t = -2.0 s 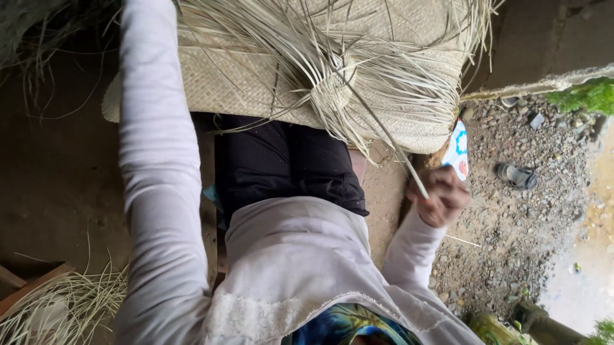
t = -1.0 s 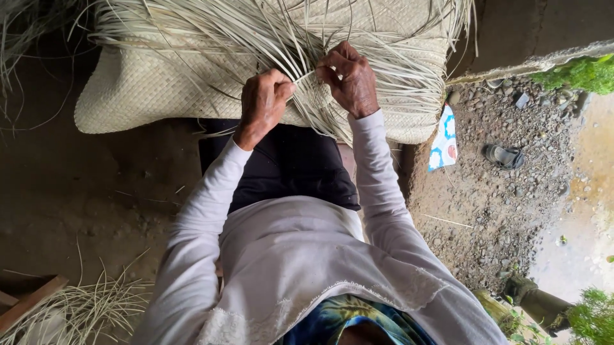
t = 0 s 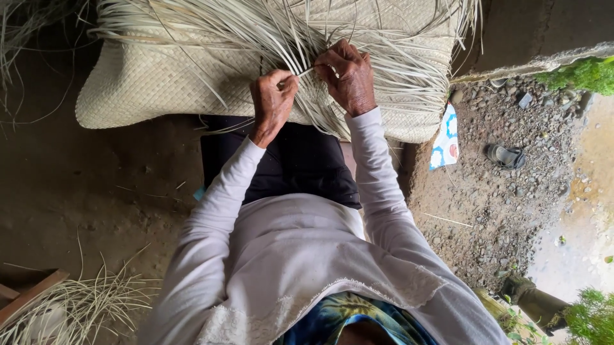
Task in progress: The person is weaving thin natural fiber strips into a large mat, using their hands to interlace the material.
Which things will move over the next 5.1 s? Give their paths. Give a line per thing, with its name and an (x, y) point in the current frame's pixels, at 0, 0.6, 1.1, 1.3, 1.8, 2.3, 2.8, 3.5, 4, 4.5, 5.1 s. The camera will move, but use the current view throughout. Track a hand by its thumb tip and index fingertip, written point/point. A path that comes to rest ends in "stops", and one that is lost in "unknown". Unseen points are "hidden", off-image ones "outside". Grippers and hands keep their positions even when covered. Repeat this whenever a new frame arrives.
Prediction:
single pale fiber strip: (305, 73) (354, 52) (303, 81) hidden hidden hidden hidden hidden hidden hidden hidden
left hand: (292, 78)/(296, 81) (292, 83)/(295, 88) (291, 86)/(295, 94) (293, 88)/(292, 95) (287, 84)/(288, 90) (290, 85)/(290, 93) (292, 90)/(292, 97) (296, 90)/(294, 98) (307, 83)/(301, 93) (309, 83)/(301, 90) (296, 92)/(303, 81)
right hand: (319, 64)/(318, 67) (396, 59)/(414, 44) (325, 81)/(315, 79) (302, 86)/(312, 85) (450, 35)/(464, 25) (296, 80)/(296, 81) (296, 89)/(299, 89) (290, 76)/(296, 66) (312, 73)/(308, 93) (307, 76)/(299, 78) (304, 73)/(302, 74)

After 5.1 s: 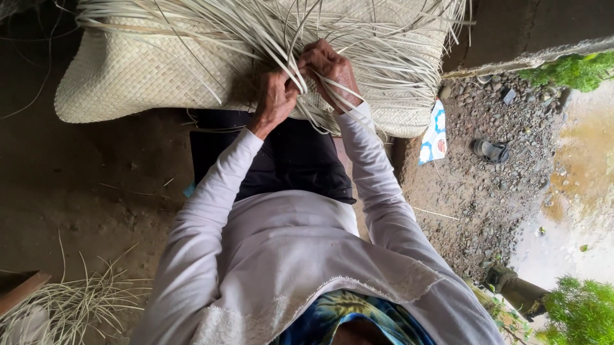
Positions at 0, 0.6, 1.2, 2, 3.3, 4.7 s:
small woven piece with long loose fiber strips: (305, 77) (303, 79) (307, 78) (306, 77) (315, 80) (317, 84)
left hand: (291, 85)/(299, 74) (295, 75)/(287, 88) (295, 83)/(291, 89) (298, 77)/(286, 88) (308, 71)/(303, 78) (232, 12)/(229, 28)
right hand: (300, 64)/(298, 65) (307, 74)/(310, 82) (304, 58)/(308, 66) (317, 73)/(314, 64) (375, 33)/(347, 21) (316, 116)/(319, 98)

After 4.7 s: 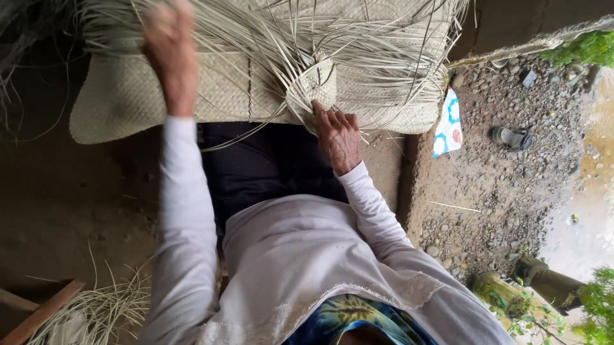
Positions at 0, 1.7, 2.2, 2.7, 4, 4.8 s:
single pale fiber strip: hidden hidden hidden (555, 99) (325, 162) (382, 89)
right hand: (313, 119)/(314, 101) (464, 57)/(463, 53) (452, 45)/(454, 41) (573, 109)/(561, 114) (362, 144)/(368, 148) (480, 62)/(471, 66)

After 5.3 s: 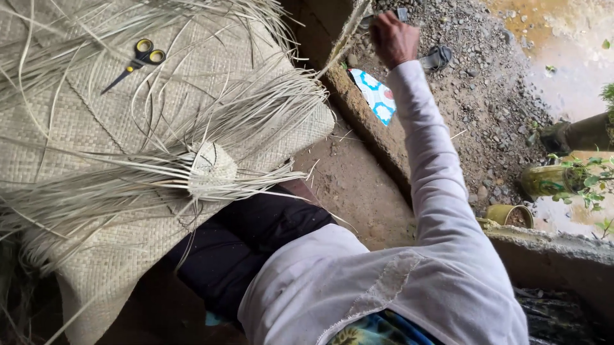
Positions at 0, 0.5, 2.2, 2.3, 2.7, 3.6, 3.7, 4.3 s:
small woven piece with long loose fiber strips: (212, 170) (212, 170) (212, 170) (212, 170) (219, 170) (220, 167) (221, 167) (226, 169)
single pale fiber strip: (321, 72) (265, 80) (300, 63) (167, 188) (194, 176) (193, 174) (195, 172) (208, 143)
right hand: (370, 20)/(374, 28) (267, 63)/(266, 63) (291, 75)/(300, 79) (206, 170)/(214, 173) (197, 161)/(198, 161) (195, 164)/(195, 164) (196, 152)/(197, 158) (225, 169)/(220, 157)

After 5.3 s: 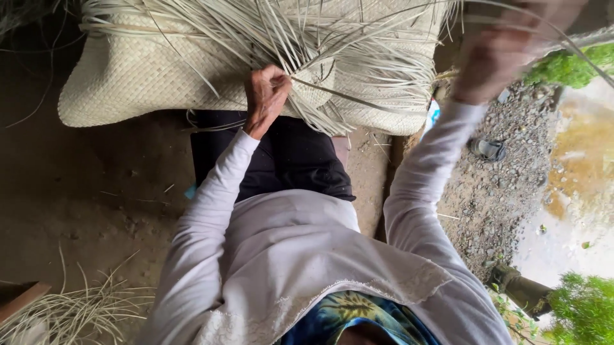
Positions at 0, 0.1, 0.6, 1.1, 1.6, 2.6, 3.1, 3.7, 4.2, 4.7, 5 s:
small woven piece with long loose fiber strips: (311, 81) (311, 81) (302, 84) (298, 81) (301, 82) (302, 83) (307, 84) (310, 87) (304, 83) (313, 81) (316, 80)
left hand: (284, 80)/(286, 85) (285, 80)/(288, 84) (287, 83)/(282, 96) (287, 79)/(289, 83) (293, 78)/(284, 92) (296, 78)/(298, 86) (298, 85)/(292, 85) (298, 81)/(298, 88) (296, 72)/(291, 80) (301, 70)/(295, 84) (296, 67)/(291, 70)
right hand: (523, 33)/(529, 8) (404, 51)/(390, 27) (291, 74)/(290, 63) (298, 87)/(297, 89) (291, 74)/(291, 69) (304, 78)/(306, 76) (301, 67)/(302, 64) (311, 65)/(315, 61) (284, 113)/(295, 88) (523, 73)/(560, 60) (381, 93)/(422, 76)

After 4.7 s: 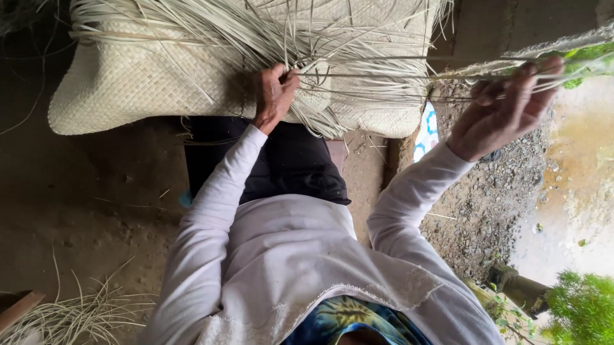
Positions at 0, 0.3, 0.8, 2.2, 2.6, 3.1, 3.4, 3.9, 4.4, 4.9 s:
small woven piece with long loose fiber strips: (307, 84) (309, 83) (309, 85) (321, 77) (325, 75) (325, 96) (326, 90) (314, 90) (317, 86) (314, 82)
left hand: (295, 74)/(289, 87) (290, 70)/(285, 74) (279, 35)/(278, 47) (302, 71)/(285, 89) (301, 78)/(289, 89) (300, 111)/(294, 107) (290, 104)/(284, 101) (291, 91)/(284, 93) (296, 74)/(290, 79) (307, 103)/(295, 101)
right hand: (516, 74)/(552, 61) (376, 95)/(416, 78) (303, 118)/(308, 97) (444, 62)/(448, 53) (451, 71)/(442, 82) (435, 58)/(415, 46) (400, 51)/(379, 74) (400, 61)/(408, 44) (318, 134)/(357, 82) (327, 128)/(330, 91)

